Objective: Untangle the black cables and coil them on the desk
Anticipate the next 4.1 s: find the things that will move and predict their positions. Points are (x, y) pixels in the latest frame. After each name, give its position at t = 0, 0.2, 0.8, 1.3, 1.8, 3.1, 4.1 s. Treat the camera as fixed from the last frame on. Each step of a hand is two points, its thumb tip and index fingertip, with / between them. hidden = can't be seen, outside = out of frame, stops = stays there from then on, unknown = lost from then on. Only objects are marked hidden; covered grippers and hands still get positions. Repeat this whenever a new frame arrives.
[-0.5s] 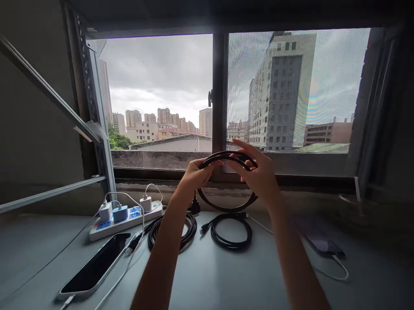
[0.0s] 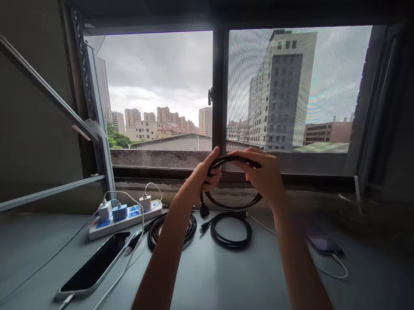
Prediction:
thick black coiled cable: (232, 182) (232, 179) (233, 168) (242, 179) (240, 179) (232, 222) (232, 227)
left hand: (219, 147)/(212, 174) (223, 150)/(206, 170) (210, 140)/(194, 167) (214, 141)/(203, 169) (224, 152)/(219, 168) (219, 218)/(211, 222) (221, 214)/(213, 217)
right hand: (232, 160)/(228, 157) (234, 159)/(233, 149) (238, 155)/(248, 162) (243, 148)/(241, 159) (246, 152)/(245, 149) (242, 217)/(247, 219) unknown

